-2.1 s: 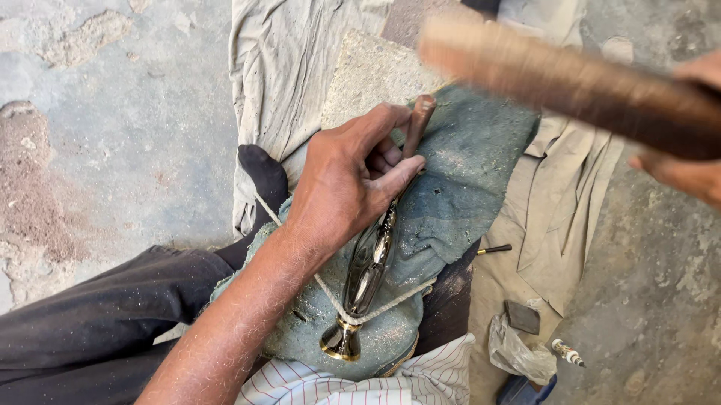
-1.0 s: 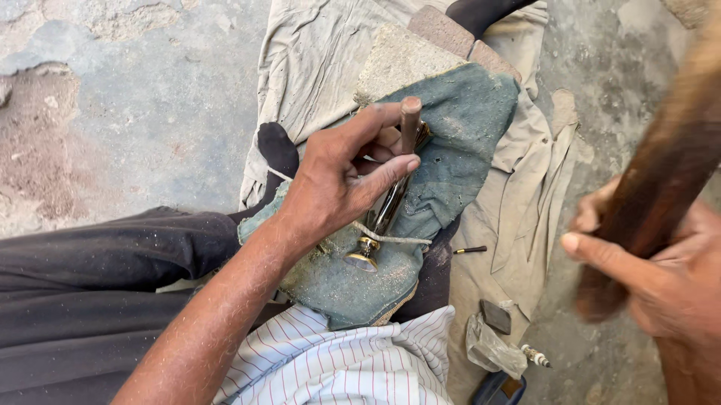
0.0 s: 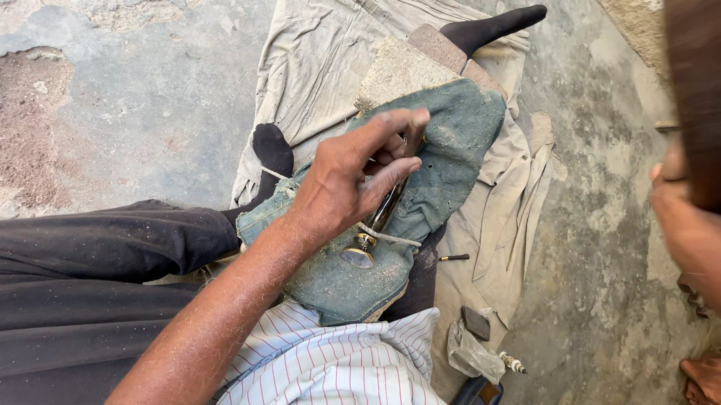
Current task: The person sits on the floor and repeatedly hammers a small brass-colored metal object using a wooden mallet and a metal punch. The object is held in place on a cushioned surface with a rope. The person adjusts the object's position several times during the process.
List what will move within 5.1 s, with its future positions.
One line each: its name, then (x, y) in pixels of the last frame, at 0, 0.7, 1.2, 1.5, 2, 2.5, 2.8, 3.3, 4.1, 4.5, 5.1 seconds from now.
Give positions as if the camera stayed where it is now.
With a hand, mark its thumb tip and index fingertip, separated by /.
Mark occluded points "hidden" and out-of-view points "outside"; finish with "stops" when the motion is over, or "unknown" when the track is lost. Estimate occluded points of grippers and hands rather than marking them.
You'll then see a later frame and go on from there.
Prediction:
wooden mallet stick: (696, 101) (708, 208) (665, 153) (567, 188) (584, 176) (685, 215) (600, 137) (665, 178) (636, 149) (522, 128) (542, 110)
metal punch: (412, 144) (427, 157) (424, 147) (419, 165) (421, 160) (424, 155) (419, 152) (423, 155) (409, 154) stops
left hand: (416, 168)/(422, 113) (421, 176)/(445, 142) (420, 173)/(436, 123) (420, 178)/(429, 140) (423, 181)/(431, 137) (422, 180)/(430, 131) (419, 177)/(419, 127) (420, 181)/(423, 131) (409, 184)/(417, 124) (412, 182)/(415, 130) (410, 188)/(415, 132)
right hand: (701, 180)/(677, 158) (612, 219)/(642, 184) (622, 228)/(644, 198) (628, 227)/(637, 181) (625, 227)/(643, 198) (629, 218)/(650, 188) (620, 199)/(621, 200) (625, 206)/(630, 180) (591, 168)/(594, 136) (569, 183)/(572, 161) (560, 173)/(561, 137)

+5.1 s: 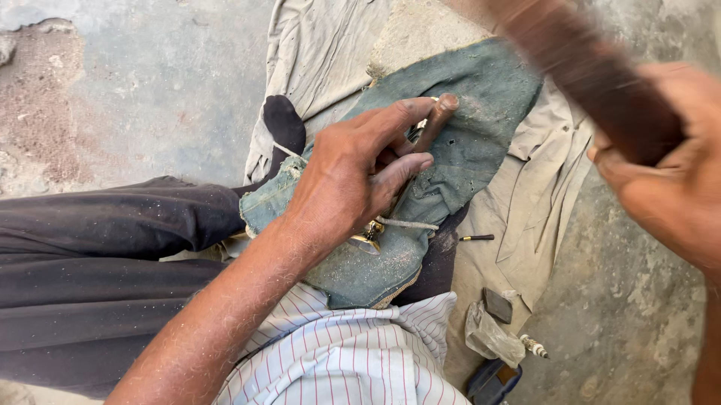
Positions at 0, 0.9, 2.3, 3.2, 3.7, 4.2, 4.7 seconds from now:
wooden mallet stick: (591, 73) (602, 228) (527, 248) (625, 102) (609, 106) (649, 113) (592, 159)
metal punch: (428, 133) (338, 144) (401, 142) (428, 136) (428, 149) (443, 146) (438, 146)
left hand: (427, 168)/(433, 104) (359, 158)/(350, 132) (402, 177)/(402, 126) (421, 179)/(422, 119) (420, 183)/(426, 125) (424, 181)/(445, 121) (424, 182)/(439, 130)
right hand: (608, 149)/(613, 106) (504, 239)/(536, 227) (483, 257)/(503, 244) (600, 157)/(600, 128) (619, 186)/(628, 157) (621, 209)/(633, 180) (615, 208)/(628, 178)

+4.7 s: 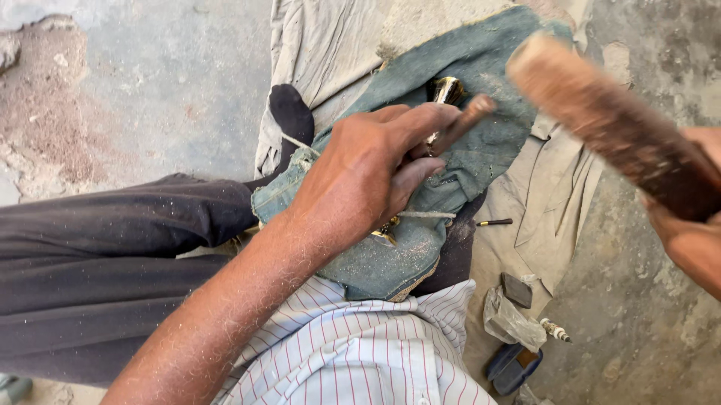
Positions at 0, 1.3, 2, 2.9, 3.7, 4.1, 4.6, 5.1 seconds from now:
wooden mallet stick: (620, 135) (719, 88) (634, 160) outside (531, 168) (595, 154) (633, 147) (692, 114)
metal punch: (455, 129) (453, 127) (454, 148) (428, 153) (393, 170) (409, 180) (401, 184) (416, 181)
left hand: (441, 168)/(455, 112) (442, 170)/(454, 116) (440, 178)/(455, 125) (429, 182)/(438, 130) (406, 183)/(398, 154) (411, 193)/(419, 172) (412, 191)/(409, 172) (415, 194)/(421, 171)
right hand: (646, 186)/(661, 154) (670, 182)/(694, 143) (671, 194)/(680, 158) (655, 194)/(684, 143) (629, 220)/(636, 149) (618, 220)/(634, 173) (637, 212)/(651, 142) (643, 204)/(641, 142)

